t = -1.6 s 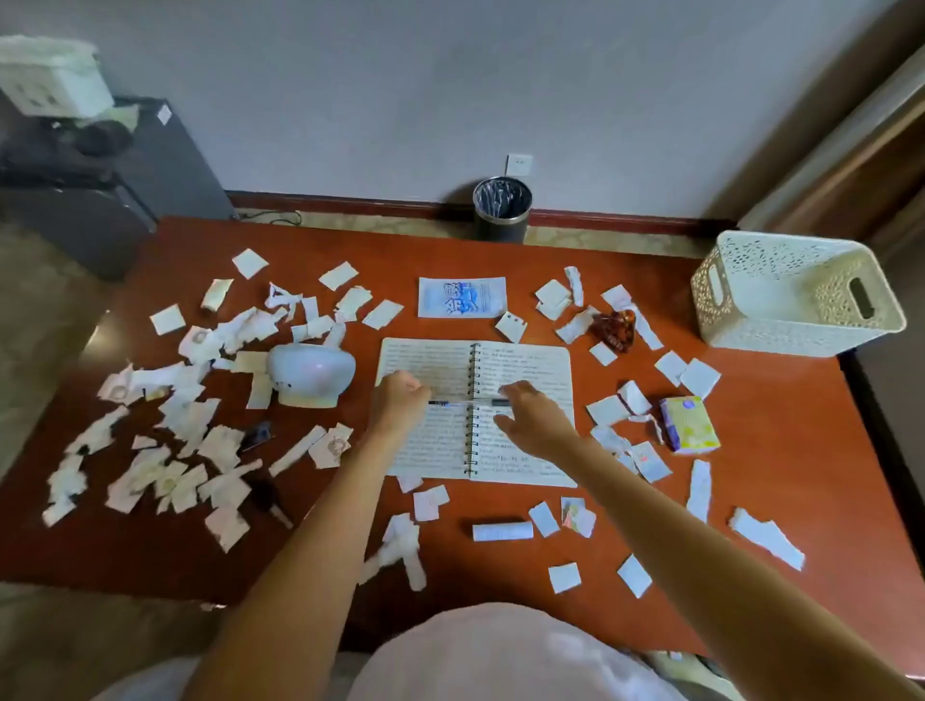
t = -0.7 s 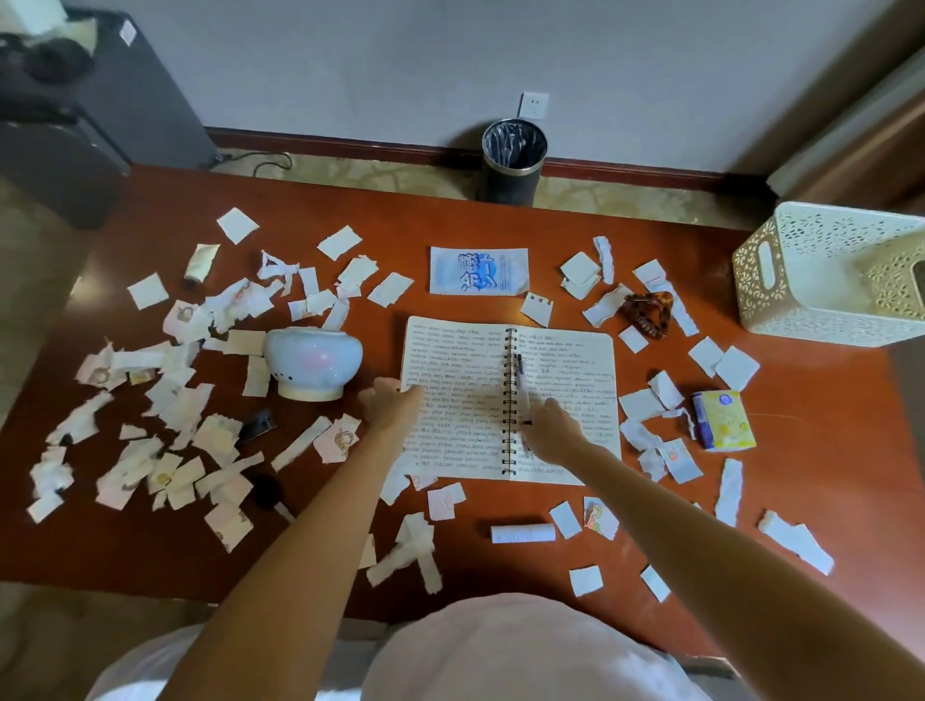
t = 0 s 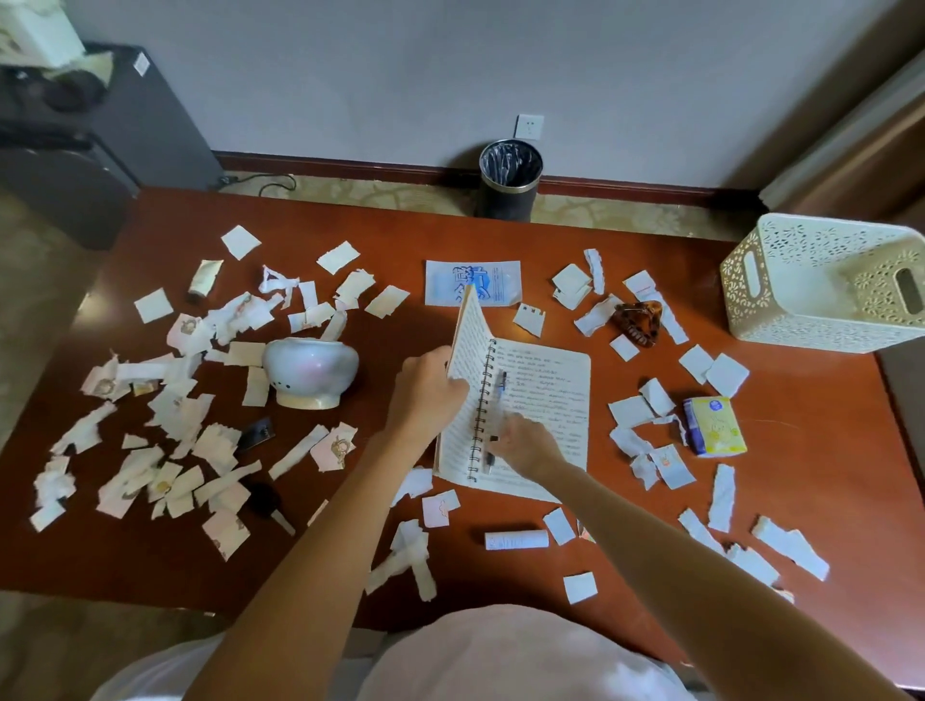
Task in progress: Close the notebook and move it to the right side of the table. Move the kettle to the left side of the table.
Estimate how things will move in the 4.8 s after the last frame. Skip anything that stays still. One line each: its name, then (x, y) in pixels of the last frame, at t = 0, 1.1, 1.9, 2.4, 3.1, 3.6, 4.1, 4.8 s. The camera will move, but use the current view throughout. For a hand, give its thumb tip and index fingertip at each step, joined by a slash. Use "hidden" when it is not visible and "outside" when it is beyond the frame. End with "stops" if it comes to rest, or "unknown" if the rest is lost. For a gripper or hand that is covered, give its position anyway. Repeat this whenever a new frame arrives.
purple spiral notebook: (509, 405) (500, 419) (509, 408) (726, 425) (791, 451) (786, 452) (802, 439) (802, 439)
left hand: (455, 370)/(455, 355) (512, 385)/(495, 370) (496, 407)/(493, 388) (732, 436)/(721, 410) (804, 456)/(810, 447) (798, 462)/(775, 432) (692, 377)/(689, 363) (245, 385)/(234, 373)
right hand: (488, 441)/(498, 441) (555, 444)/(559, 444) (554, 432)/(563, 422) (814, 473)/(807, 443) (901, 488)/(888, 458) (892, 484)/(881, 454) (749, 380)/(735, 352) (301, 391)/(310, 340)

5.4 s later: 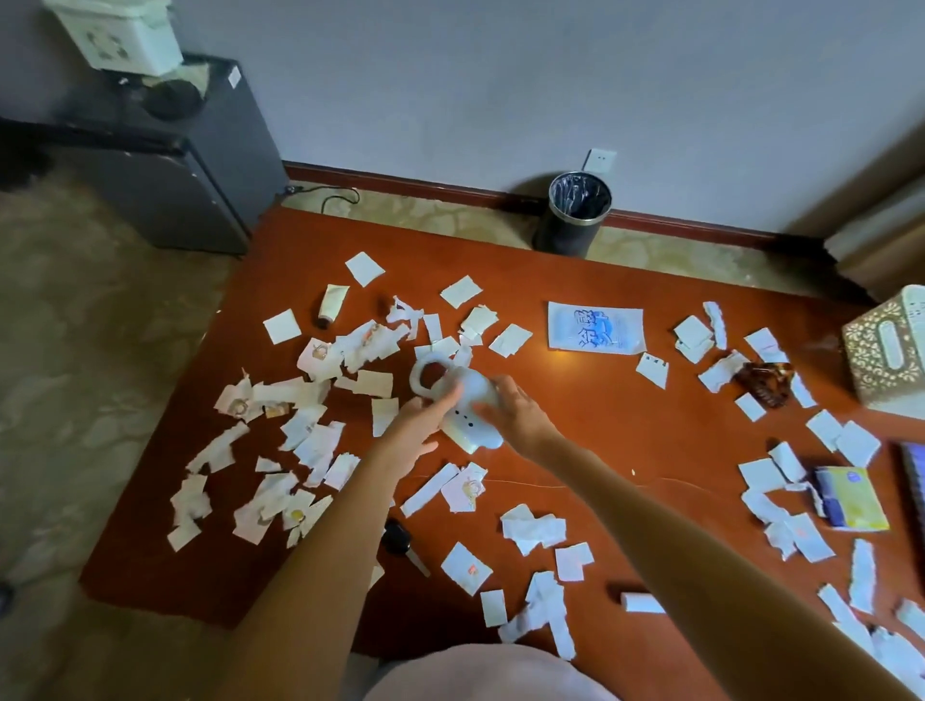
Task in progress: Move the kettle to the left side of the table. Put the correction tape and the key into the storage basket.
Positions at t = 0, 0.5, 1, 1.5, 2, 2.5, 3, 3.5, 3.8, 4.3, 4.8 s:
pale blue ceramic mug: (465, 406) (522, 405) (515, 423) (364, 412) (151, 416) (184, 384) (221, 375) (214, 369) stops
small cream tube with black cap: (331, 304) (331, 304) (331, 304) (331, 304) (331, 304) (331, 304) (331, 304) (331, 304) (331, 304) (333, 293) (353, 359)
left hand: (461, 379)/(439, 393) (528, 423)/(502, 363) (525, 440)/(486, 401) (335, 401)/(323, 388) (116, 398)/(110, 387) (156, 373)/(146, 358) (191, 357)/(188, 348) (192, 311)/(177, 287) (313, 291)/(306, 285) (325, 305)/(314, 289) (355, 373)/(353, 364)
right hand: (474, 399)/(481, 378) (538, 363)/(535, 334) (561, 420)/(551, 417) (411, 401)/(402, 404) (188, 420)/(196, 434) (223, 393)/(230, 391) (264, 375)/(270, 381) (315, 353)/(309, 341) (386, 326)/(383, 323) (406, 362)/(403, 360) (406, 488)/(398, 480)

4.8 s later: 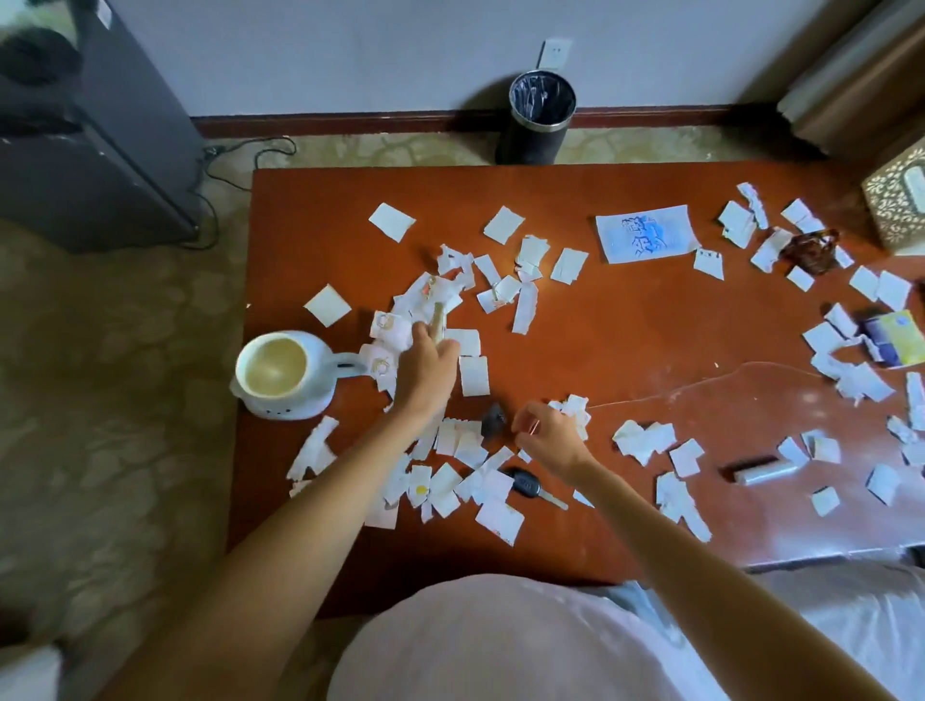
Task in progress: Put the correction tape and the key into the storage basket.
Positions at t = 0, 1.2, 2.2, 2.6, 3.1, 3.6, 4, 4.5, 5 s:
small cream tube with black cap: (437, 321) (568, 314) outside outside outside outside outside outside outside
black car key: (530, 486) (677, 387) outside outside outside outside hidden hidden hidden
small dark flat packet: (494, 421) (634, 378) hidden hidden hidden hidden hidden hidden hidden
left hand: (447, 335)/(433, 327) (576, 324)/(566, 321) outside/(894, 221) outside outside outside/(920, 212) outside outside outside
right hand: (521, 436)/(512, 430) (649, 358)/(662, 384) outside outside outside outside outside outside outside

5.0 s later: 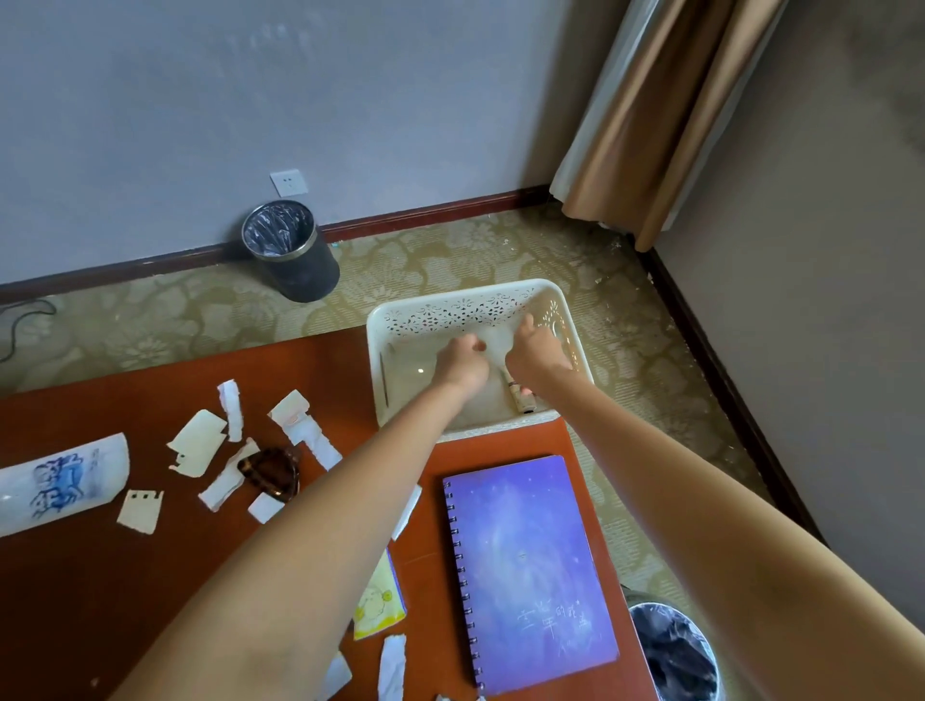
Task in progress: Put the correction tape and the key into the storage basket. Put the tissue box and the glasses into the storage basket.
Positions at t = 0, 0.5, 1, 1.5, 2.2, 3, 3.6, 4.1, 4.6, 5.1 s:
yellow tissue pack: (379, 597) (379, 597) (357, 589) (326, 488) (350, 404) (498, 394) (488, 400) (482, 389) stops
tortoiseshell triangular hair clip: (270, 471) (270, 471) (270, 471) (281, 467) (291, 383) (453, 392) (452, 396) (474, 350) stops
left hand: (467, 359)/(479, 342) (295, 521)/(314, 497) (306, 604)/(322, 579) (252, 461)/(244, 433) (264, 385)/(241, 336) (428, 374)/(438, 369) (423, 376)/(440, 375) (467, 336)/(458, 331) (447, 347)/(464, 340) (412, 349)/(439, 349)
right hand: (529, 345)/(528, 315) (368, 526)/(367, 501) (353, 586)/(364, 564) (333, 485)/(346, 464) (357, 395)/(379, 360) (500, 364)/(493, 359) (488, 390)/(480, 363) (497, 344)/(483, 331) (486, 340)/(490, 353) (495, 326)/(492, 326)

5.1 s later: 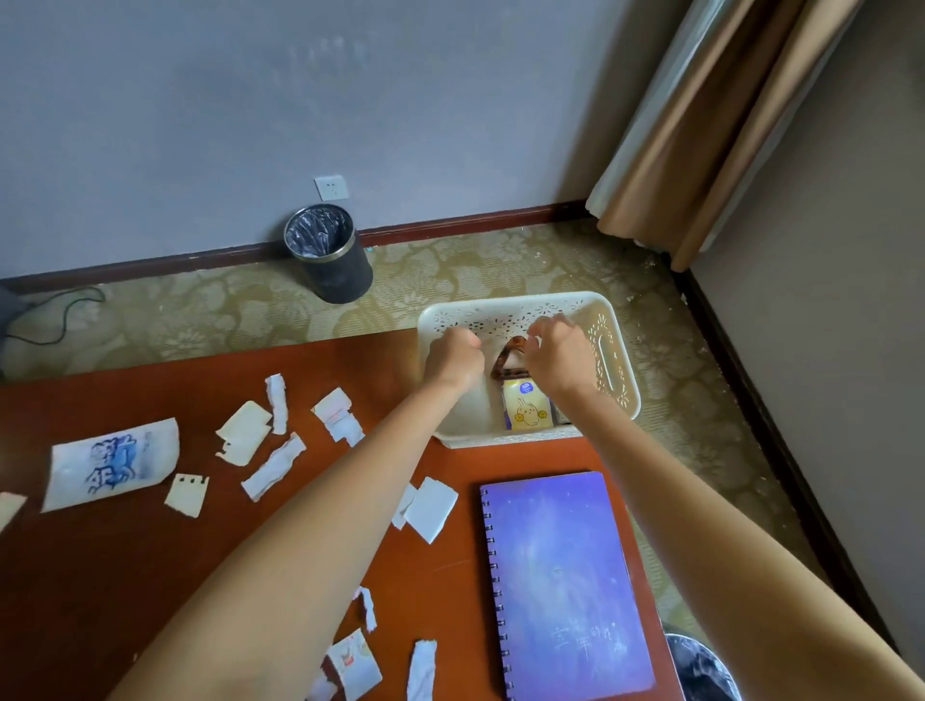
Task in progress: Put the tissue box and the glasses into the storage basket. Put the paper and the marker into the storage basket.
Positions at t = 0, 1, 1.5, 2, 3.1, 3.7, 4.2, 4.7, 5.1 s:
white and blue wipe packet: (113, 463) (107, 462) (116, 462) (37, 628) (208, 698) (510, 413) (476, 370) (466, 382) (467, 384)
white cylindrical stick: outside outside outside outside (104, 682) (391, 388) (438, 344) stops
left hand: (457, 356)/(486, 357) (17, 504)/(2, 491) (42, 499)/(59, 494) outside outside/(90, 668) (374, 398)/(376, 387) (429, 348)/(420, 346) (433, 351)/(428, 351) (434, 351)/(427, 351)
right hand: (541, 337)/(536, 337) (104, 491)/(114, 440) (121, 490)/(129, 452) (31, 621)/(72, 591) (223, 670)/(232, 662) (543, 404)/(523, 401) (506, 372)/(491, 371) (497, 380)/(490, 381) (485, 388)/(489, 386)

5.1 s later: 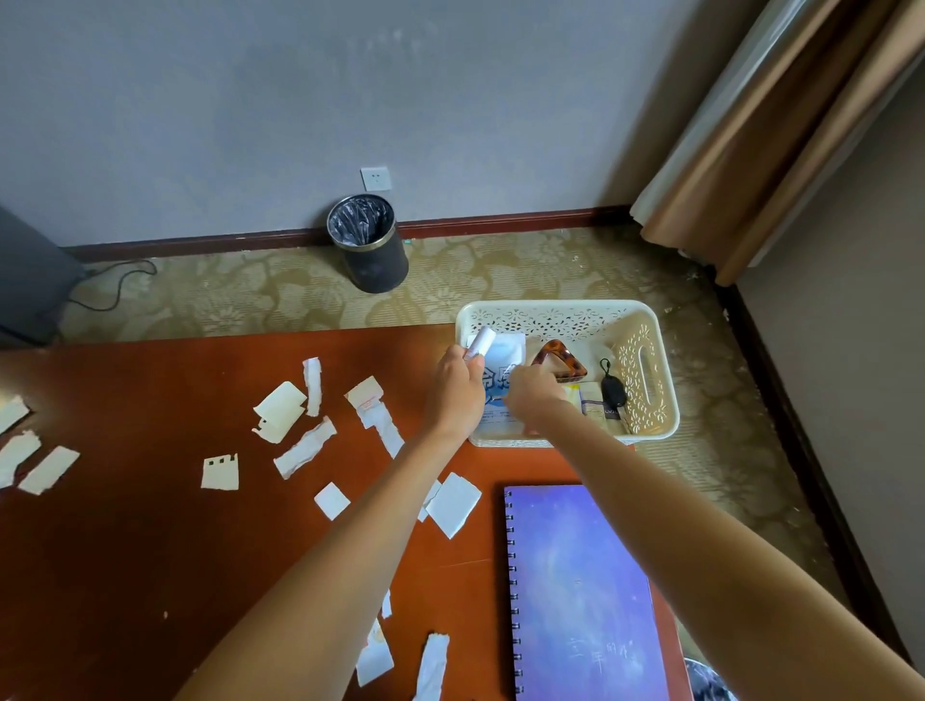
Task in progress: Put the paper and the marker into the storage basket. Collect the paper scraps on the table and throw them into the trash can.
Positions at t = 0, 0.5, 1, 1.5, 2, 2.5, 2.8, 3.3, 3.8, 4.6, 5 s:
white cylindrical stick: (478, 343) (495, 352) (525, 371) (531, 406) stops
left hand: (472, 349)/(464, 348) (483, 358)/(479, 340) (520, 372)/(512, 347) (530, 401)/(531, 399) (533, 414)/(523, 395) (515, 372)/(525, 386) (449, 470)/(446, 449) outside outside outside/(364, 693) outside/(362, 697)
right hand: (517, 390)/(521, 388) (527, 369)/(519, 365) (531, 388)/(548, 415) (532, 425)/(552, 435) (561, 415)/(553, 422) (575, 384)/(565, 386) (526, 545)/(518, 524) outside outside outside outside

